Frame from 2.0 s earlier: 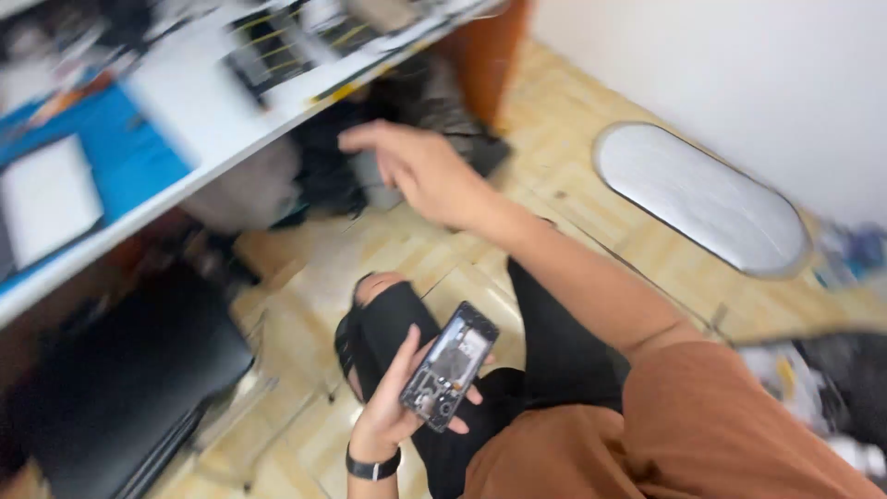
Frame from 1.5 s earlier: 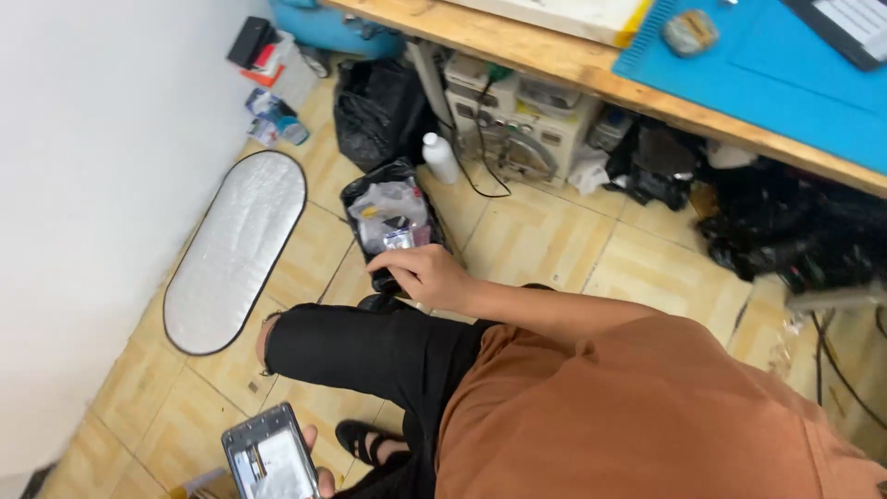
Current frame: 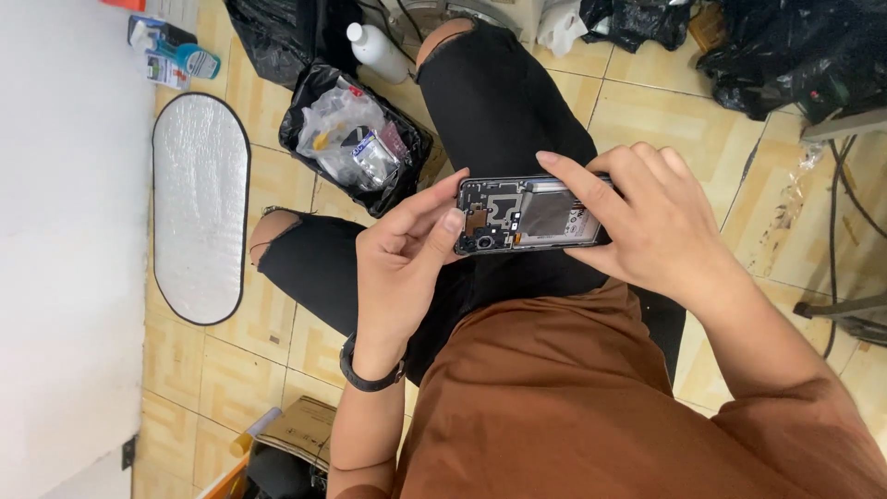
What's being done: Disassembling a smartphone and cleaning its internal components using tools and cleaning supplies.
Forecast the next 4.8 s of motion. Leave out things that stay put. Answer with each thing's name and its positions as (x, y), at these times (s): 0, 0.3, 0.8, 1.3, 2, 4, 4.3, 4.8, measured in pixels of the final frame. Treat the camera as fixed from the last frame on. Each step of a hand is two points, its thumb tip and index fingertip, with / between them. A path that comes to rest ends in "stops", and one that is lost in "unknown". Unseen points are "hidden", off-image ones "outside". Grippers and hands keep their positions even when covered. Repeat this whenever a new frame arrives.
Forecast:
opened smartphone with exposed internals: (536, 213) (572, 217) (697, 205) outside outside outside outside outside
left hand: (459, 216)/(459, 178) (508, 168)/(515, 160) (656, 140)/(689, 119) outside outside outside outside outside
right hand: (553, 237)/(550, 157) (575, 260)/(602, 165) (689, 254)/(769, 158) (818, 93)/outside outside unknown

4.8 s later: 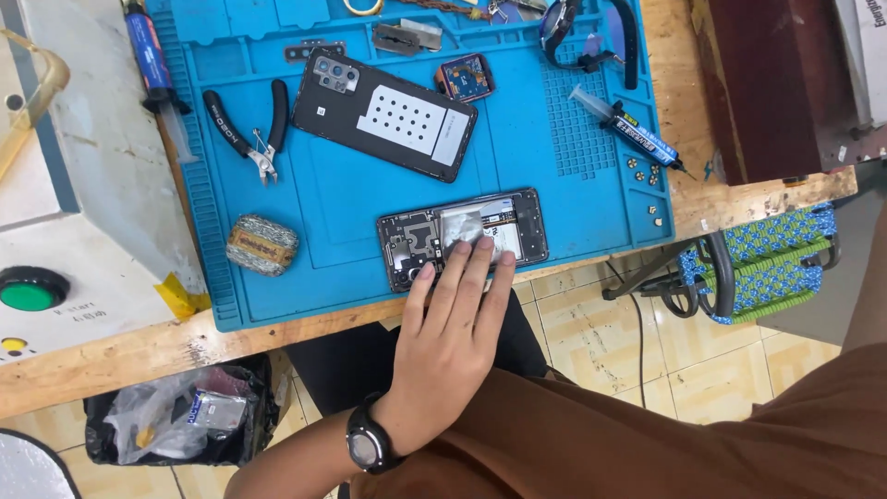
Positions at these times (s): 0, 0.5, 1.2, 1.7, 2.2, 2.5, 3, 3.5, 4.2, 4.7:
opened smartphone with exposed internals: (463, 240) (460, 231) (464, 235) (465, 235) (464, 232) (456, 229) (448, 231) (438, 235) (432, 249) (453, 240)
small white cleaning cloth: hidden (779, 114) (520, 177) (493, 175) (478, 183) (445, 191) (416, 197) (391, 202) (358, 222) (352, 210)
left hand: (486, 294)/(508, 258) (496, 283)/(504, 244) (504, 267)/(506, 240) (507, 269)/(506, 239) (507, 266)/(504, 237) (502, 267)/(500, 236) (501, 269)/(495, 243) (493, 275)/(491, 244) (505, 280)/(491, 247) (543, 310)/(493, 245)

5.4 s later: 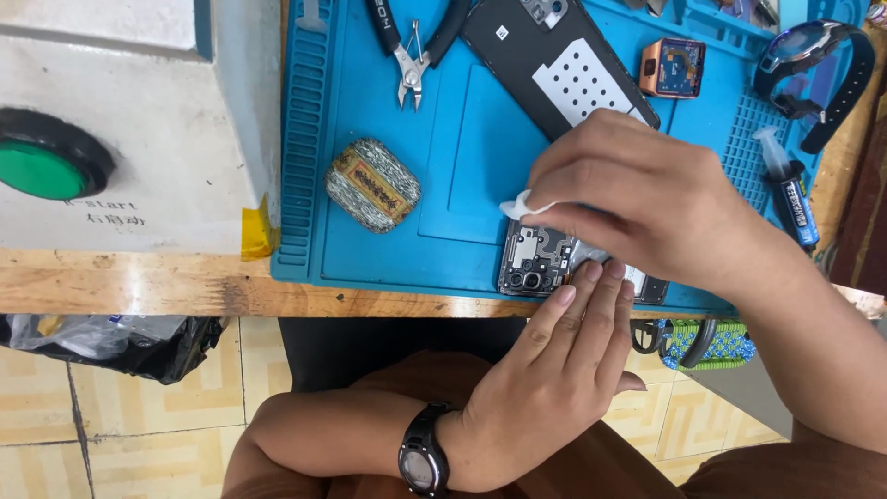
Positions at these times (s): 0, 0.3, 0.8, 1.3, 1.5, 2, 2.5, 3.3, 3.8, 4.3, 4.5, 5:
opened smartphone with exposed internals: (574, 259) (532, 280) (529, 249) (567, 258) (585, 257) (586, 256) (587, 250) (611, 258) (632, 259) (643, 266) (640, 272) (632, 270)
small white cleaning cloth: (521, 207) (491, 253) (509, 251) (551, 217) (818, 221) (688, 265) (685, 296) hidden hidden hidden hidden hidden
left hand: (651, 379)/(629, 285) (647, 379)/(619, 295) (643, 385)/(611, 316) (648, 390)/(617, 304) (645, 370)/(635, 287) (643, 364)/(636, 286) (639, 354)/(638, 283) (562, 253)/(593, 244) (568, 248)/(548, 277) (550, 208)/(527, 258) (558, 199)/(520, 260) (569, 209)/(544, 256)
right hand: (531, 223)/(535, 207) (526, 279)/(501, 249) (556, 295)/(521, 268) (592, 271)/(584, 257) (812, 226)/(824, 219) (686, 296)/(691, 267) (683, 321)/(689, 305) (618, 300)/(602, 301) (577, 299)/(572, 297) (552, 278)/(542, 300) (540, 290)/(539, 302) (538, 290)/(531, 320)

